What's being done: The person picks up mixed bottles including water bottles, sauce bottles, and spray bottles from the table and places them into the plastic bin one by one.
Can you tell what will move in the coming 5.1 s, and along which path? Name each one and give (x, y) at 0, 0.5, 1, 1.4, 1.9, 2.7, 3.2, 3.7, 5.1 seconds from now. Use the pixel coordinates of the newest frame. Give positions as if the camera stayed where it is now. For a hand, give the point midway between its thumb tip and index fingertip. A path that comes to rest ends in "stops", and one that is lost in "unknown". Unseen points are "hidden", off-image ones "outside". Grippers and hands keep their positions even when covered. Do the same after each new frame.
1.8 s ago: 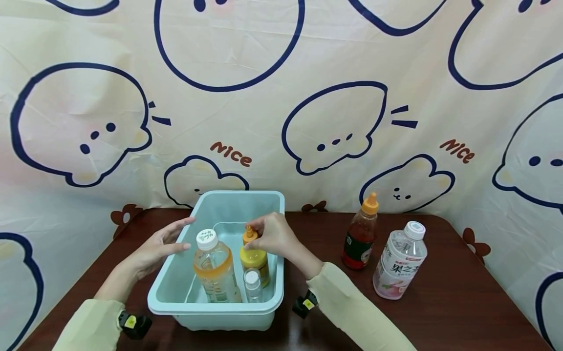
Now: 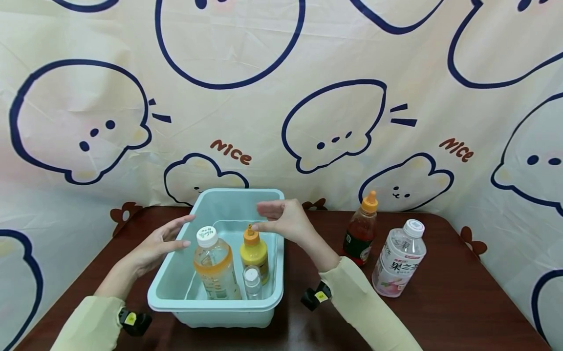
right hand: (249, 216) (259, 208) (273, 199) (287, 192) (307, 182) (335, 178) (349, 175) (361, 176) (358, 198)

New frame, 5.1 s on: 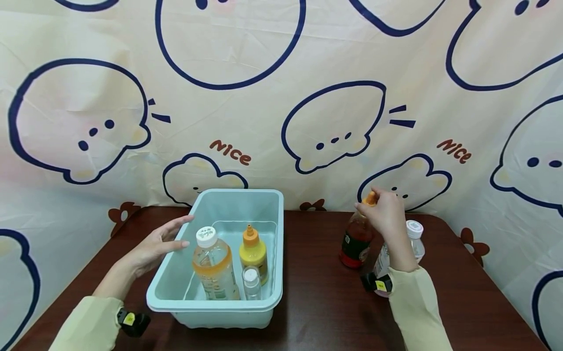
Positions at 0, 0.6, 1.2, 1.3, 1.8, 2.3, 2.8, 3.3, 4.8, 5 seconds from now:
red sauce bottle with orange cap and green label: (358, 236) (357, 237) (359, 236) (358, 236) (356, 231) (349, 229) (345, 226) (342, 222) (328, 208) (325, 206)
right hand: (357, 199) (359, 205) (359, 206) (358, 206) (355, 202) (351, 194) (345, 189) (340, 185) (326, 168) (324, 165)

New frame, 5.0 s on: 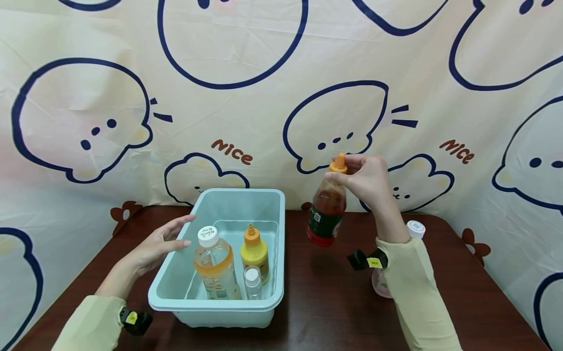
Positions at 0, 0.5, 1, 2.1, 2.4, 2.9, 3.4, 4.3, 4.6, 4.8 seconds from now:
red sauce bottle with orange cap and green label: (327, 207) (321, 203) (318, 200) (308, 189) (304, 186) (298, 182) (291, 179) (274, 181) (268, 184) (266, 185)
right hand: (325, 165) (320, 162) (318, 157) (306, 143) (302, 139) (298, 134) (293, 132) (272, 138) (266, 141) (263, 143)

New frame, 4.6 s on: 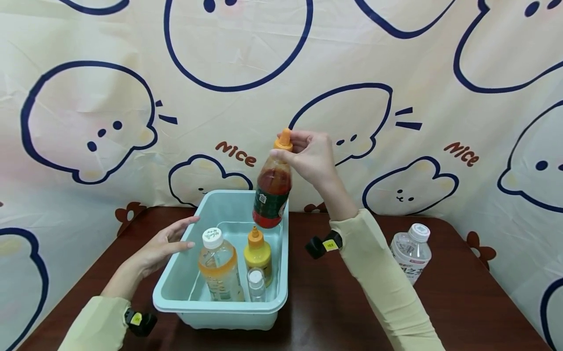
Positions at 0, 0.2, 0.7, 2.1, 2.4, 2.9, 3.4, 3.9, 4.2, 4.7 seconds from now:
red sauce bottle with orange cap and green label: (273, 185) (270, 186) (262, 189) (245, 201) (241, 203) (235, 209) (230, 215) (229, 220) (229, 223) (228, 226)
right hand: (270, 143) (267, 145) (257, 147) (236, 163) (232, 167) (223, 173) (217, 180) (214, 186) (211, 189) (208, 193)

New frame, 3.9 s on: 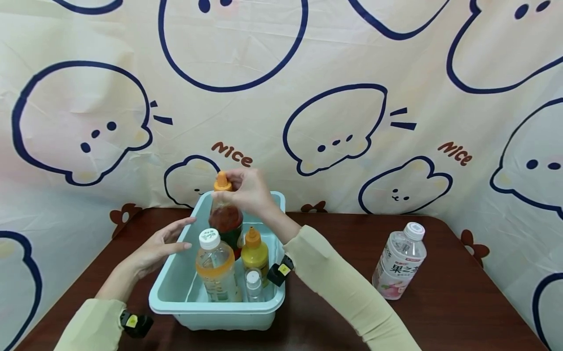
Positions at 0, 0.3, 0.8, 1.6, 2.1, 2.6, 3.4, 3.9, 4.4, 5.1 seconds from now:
red sauce bottle with orange cap and green label: (226, 220) (225, 223) (225, 227) (224, 236) (225, 239) (226, 243) stops
right hand: (211, 186) (208, 190) (205, 194) (202, 205) (202, 210) (202, 215) (203, 221) (206, 221) (207, 218) (216, 209)

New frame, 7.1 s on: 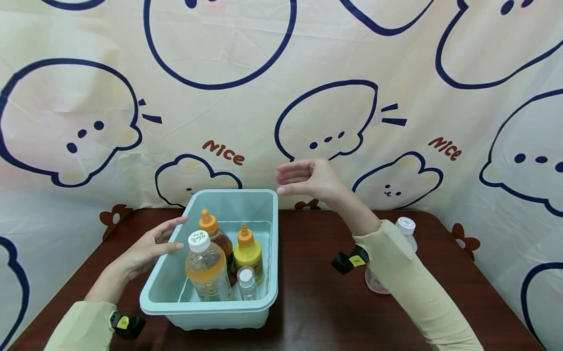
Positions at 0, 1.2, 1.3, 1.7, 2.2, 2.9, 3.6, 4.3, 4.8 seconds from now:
right hand: (273, 180) (312, 174) (317, 174) (333, 176) (348, 177) (373, 184) (389, 197) (393, 215) (392, 222)

